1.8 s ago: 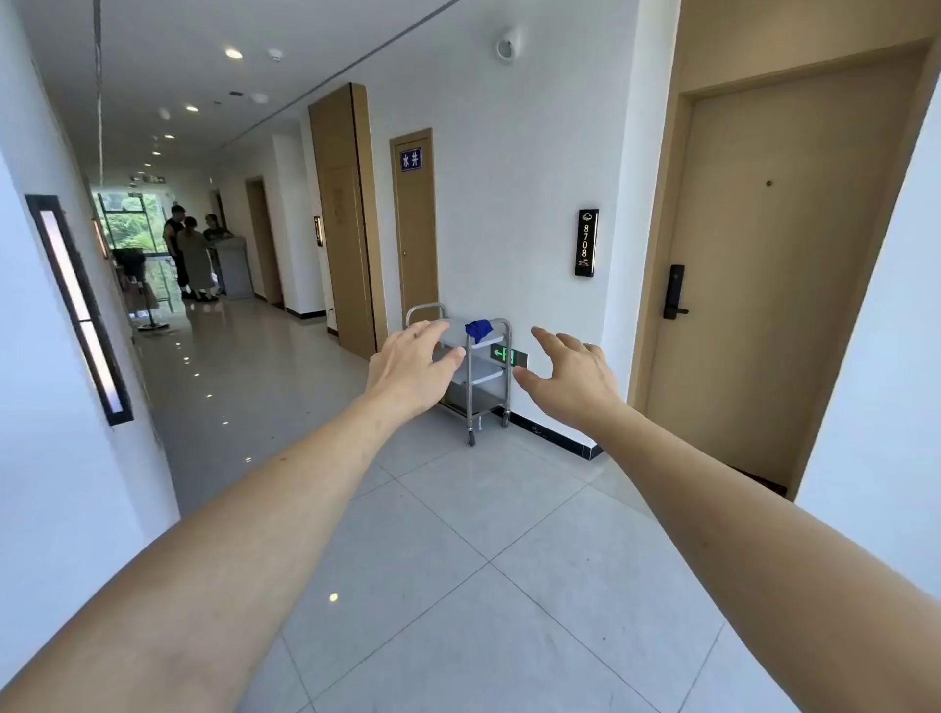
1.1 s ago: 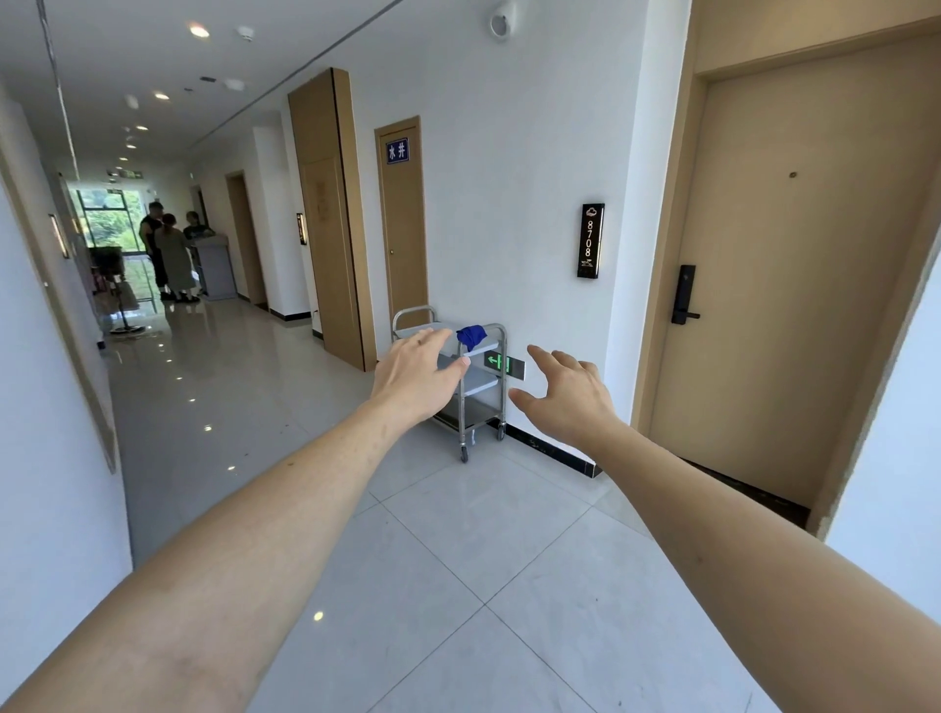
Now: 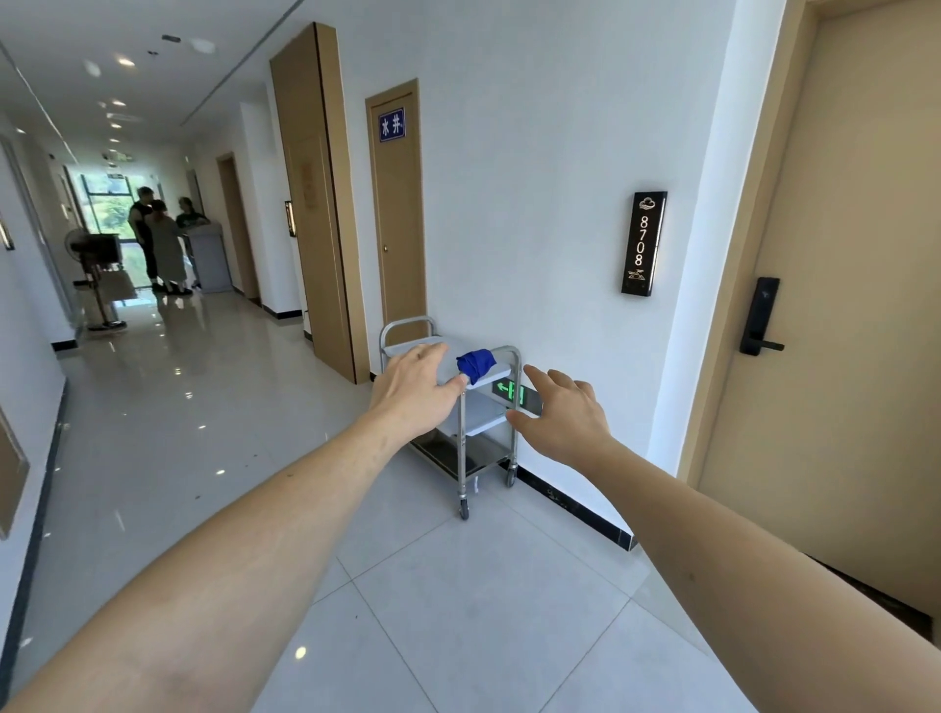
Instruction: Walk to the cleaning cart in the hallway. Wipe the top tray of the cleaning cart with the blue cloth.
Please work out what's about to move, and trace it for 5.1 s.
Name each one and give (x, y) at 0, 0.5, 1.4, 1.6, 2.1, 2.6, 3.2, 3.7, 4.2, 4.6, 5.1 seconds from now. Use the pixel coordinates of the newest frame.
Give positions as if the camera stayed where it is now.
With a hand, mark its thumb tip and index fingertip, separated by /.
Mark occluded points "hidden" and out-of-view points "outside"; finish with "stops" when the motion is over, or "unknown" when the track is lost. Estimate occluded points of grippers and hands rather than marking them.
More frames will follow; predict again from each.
blue cloth: (475, 365) (475, 365) (475, 365) (475, 365) (475, 365) (475, 365) (475, 365) (473, 364) (474, 359) (469, 350) (448, 362)
left hand: (462, 371)/(443, 340) (483, 328)/(468, 309) (432, 299)/(425, 288) (433, 305)/(427, 296) (455, 310)/(450, 303) (460, 324)/(455, 319) (458, 334)/(459, 332) (453, 344)/(456, 342) (453, 341)/(459, 338) (450, 338)/(459, 335) (434, 348)/(445, 348)
right hand: (511, 408)/(531, 362) (512, 352)/(524, 326) (455, 317)/(465, 303) (451, 320)/(461, 307) (467, 323)/(474, 315) (470, 334)/(475, 332) (464, 346)/(475, 344) (466, 356)/(474, 353) (477, 347)/(478, 348) (471, 338)/(471, 338) (450, 351)/(451, 351)

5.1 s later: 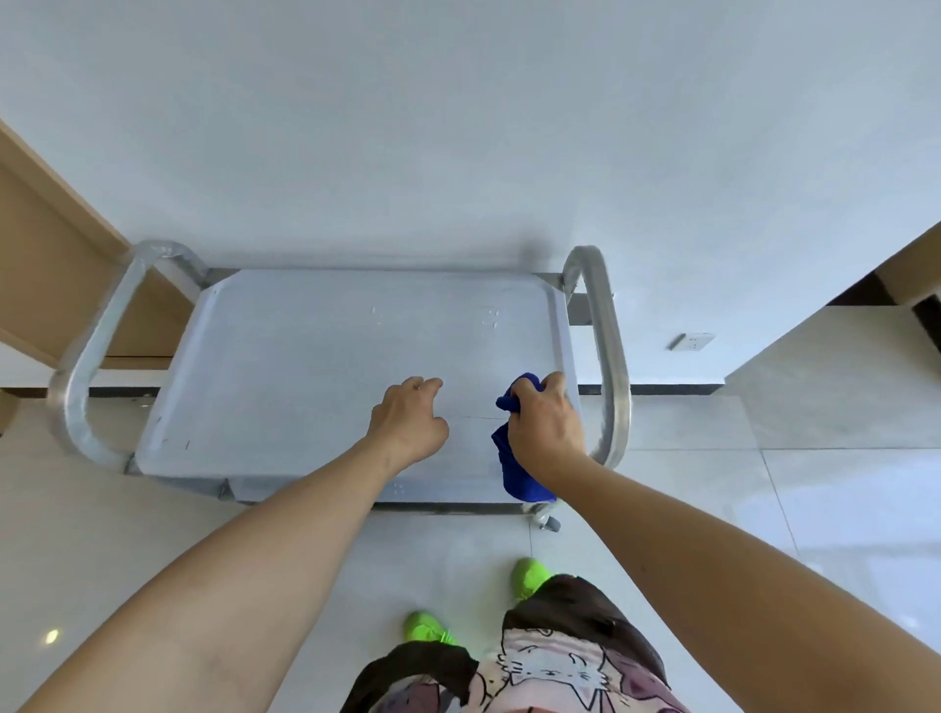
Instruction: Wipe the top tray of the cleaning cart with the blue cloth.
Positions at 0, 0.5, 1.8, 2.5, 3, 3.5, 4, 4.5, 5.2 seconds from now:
blue cloth: (522, 438) (514, 415) (501, 288) (532, 338) (516, 419) (455, 420) (457, 323) (441, 293) (299, 302)
left hand: (431, 420)/(435, 380) (451, 409)/(449, 381) (470, 435)/(460, 400) (470, 430)/(459, 402) (451, 413)/(452, 388) (390, 401)/(382, 379) (384, 352)/(375, 333) (363, 343)/(355, 326) (209, 367)/(193, 351)
right hand: (527, 413)/(520, 407) (482, 439)/(492, 405) (466, 293)/(478, 269) (495, 344)/(511, 319) (473, 422)/(498, 392) (407, 426)/(423, 392) (417, 325)/(433, 298) (398, 294)/(416, 271) (250, 307)/(267, 284)

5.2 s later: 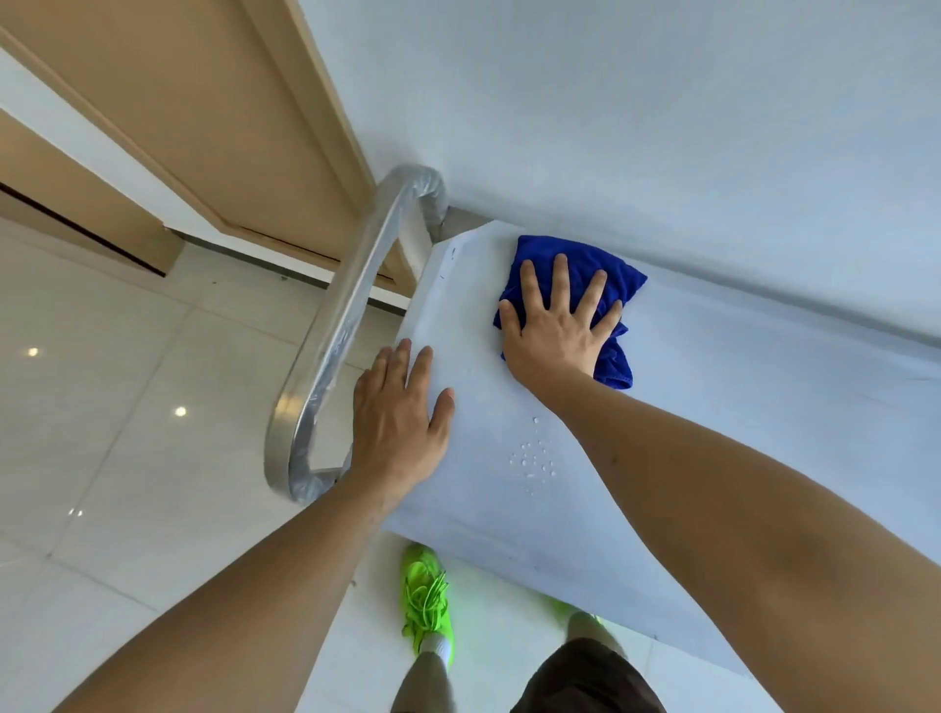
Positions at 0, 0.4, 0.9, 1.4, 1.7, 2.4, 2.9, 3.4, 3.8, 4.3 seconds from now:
blue cloth: (568, 303) (509, 283) (485, 370) (460, 485) (468, 507) (630, 361) (671, 388) (617, 537) (519, 501) (486, 370)
left hand: (443, 390)/(421, 348) (400, 392)/(410, 346) (409, 401)/(411, 346) (390, 417)/(412, 349) (423, 400)/(413, 346) (560, 419)/(552, 366) (579, 424)/(564, 368) (577, 429)/(562, 369) (444, 401)/(429, 359) (399, 380)/(399, 348)
right hand: (508, 301)/(532, 265) (451, 286)/(470, 248) (426, 381)/(445, 335) (393, 498)/(419, 445) (408, 527)/(433, 474) (572, 365)/(602, 323) (613, 392)/(644, 349) (552, 535)/(593, 489) (455, 507)/(474, 456) (429, 379)/(444, 336)

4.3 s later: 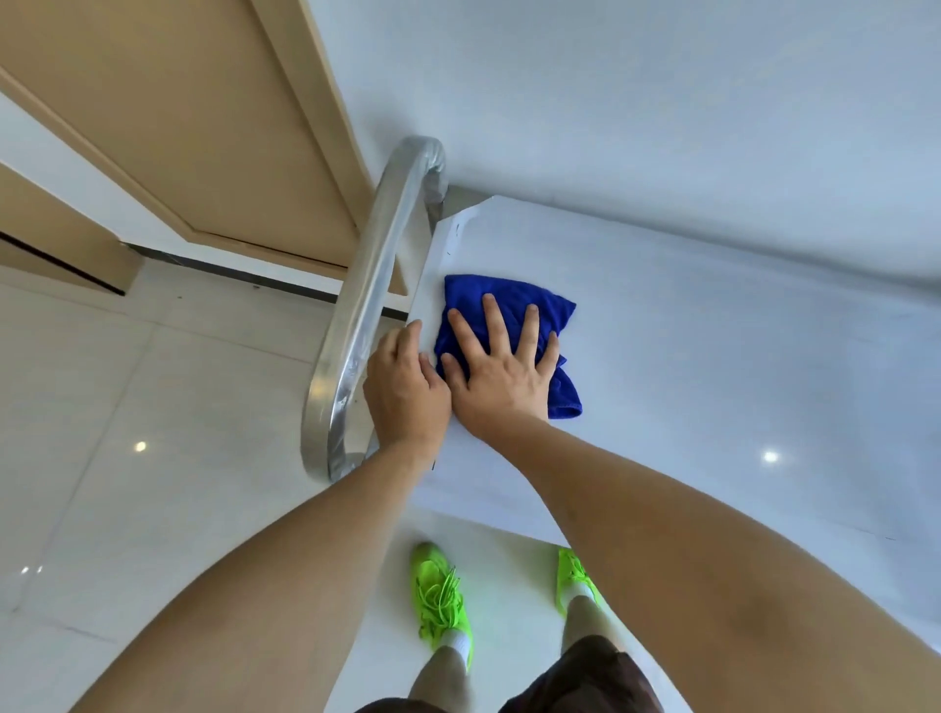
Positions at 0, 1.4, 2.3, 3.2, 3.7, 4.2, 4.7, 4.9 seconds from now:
blue cloth: (506, 338) (785, 322) (917, 439) (517, 360) (530, 426) (808, 457) outside outside
left hand: (420, 356)/(416, 324) (722, 388)/(697, 348) (772, 407)/(761, 364) (445, 396)/(412, 353) (491, 392)/(461, 350) (732, 462)/(698, 410) (823, 520)/(789, 460) (817, 532)/(790, 461)
right hand: (450, 353)/(460, 309) (735, 316)/(752, 279) (856, 409)/(898, 387) (456, 376)/(475, 327) (471, 451)/(482, 395) (754, 464)/(770, 415) (918, 533)/(940, 490) (905, 573)/outside

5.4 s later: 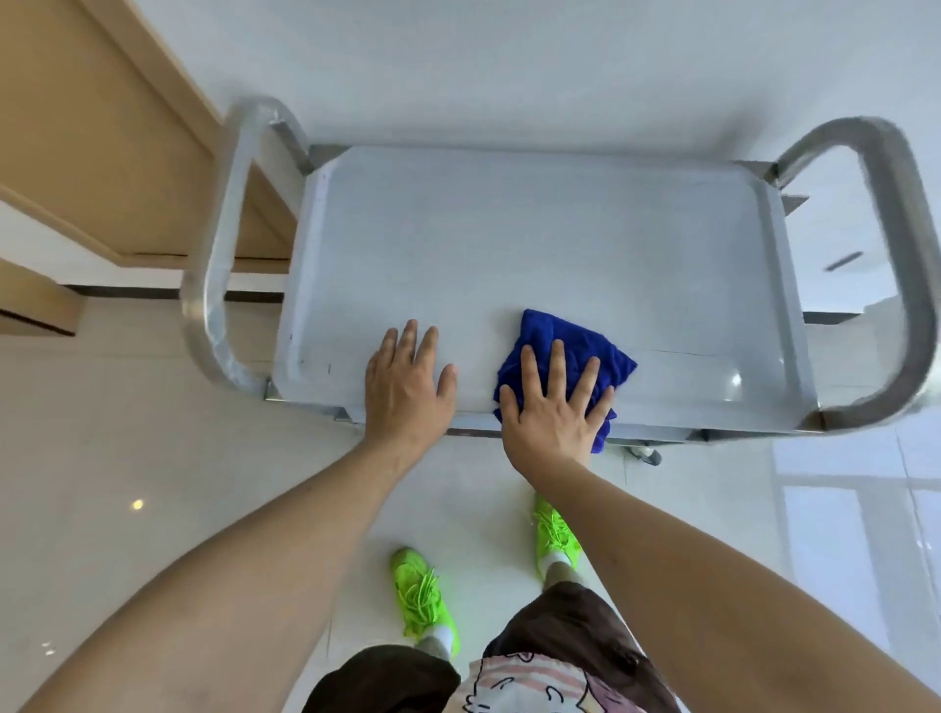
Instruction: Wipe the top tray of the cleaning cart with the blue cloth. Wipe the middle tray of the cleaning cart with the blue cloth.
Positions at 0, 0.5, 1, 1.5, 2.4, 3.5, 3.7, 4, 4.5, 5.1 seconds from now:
blue cloth: (563, 375) (354, 375) (318, 426) (411, 438) (407, 405) (397, 277) (396, 281) (406, 324) (442, 405) (463, 350)
left hand: (449, 364)/(428, 326) (246, 449)/(236, 426) (261, 487)/(248, 467) (362, 471)/(350, 454) (350, 392)/(344, 371) (368, 369)/(357, 347) (367, 368)/(357, 347) (361, 369)/(361, 353) (370, 368)/(362, 366) (412, 361)/(407, 348)
right hand: (510, 386)/(534, 347) (305, 405)/(310, 360) (337, 474)/(296, 441) (431, 464)/(406, 437) (372, 412)/(369, 384) (365, 277)/(373, 255) (366, 284)/(374, 260) (374, 325)/(381, 298) (411, 409)/(416, 377) (433, 346)/(445, 315)

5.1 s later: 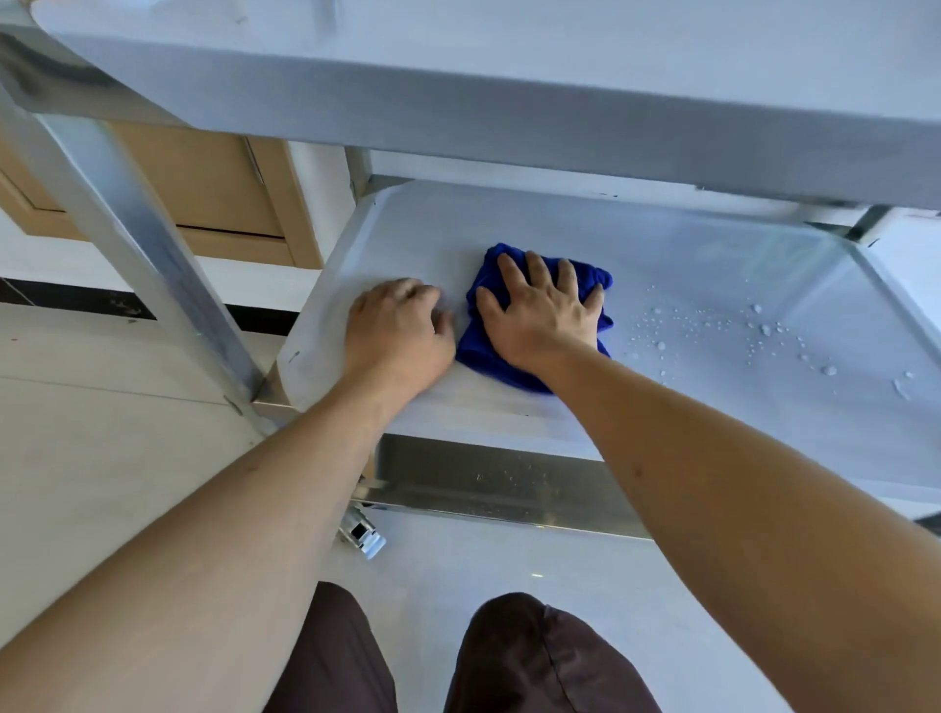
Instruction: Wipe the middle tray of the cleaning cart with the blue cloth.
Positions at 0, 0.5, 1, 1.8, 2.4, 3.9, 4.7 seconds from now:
blue cloth: (534, 313) (524, 228) (528, 282) (685, 409) (640, 300) (771, 417) (766, 304)
left hand: (444, 309)/(435, 297) (451, 309)/(436, 295) (452, 304)/(441, 305) (572, 316)/(564, 292) (575, 311)/(565, 312) (592, 305)/(573, 302) (705, 323)/(692, 325)
right hand: (485, 288)/(506, 256) (483, 209)/(503, 195) (481, 262)/(500, 236) (640, 384)/(646, 340) (594, 275)/(605, 254) (729, 387)/(732, 345) (728, 272)/(741, 260)

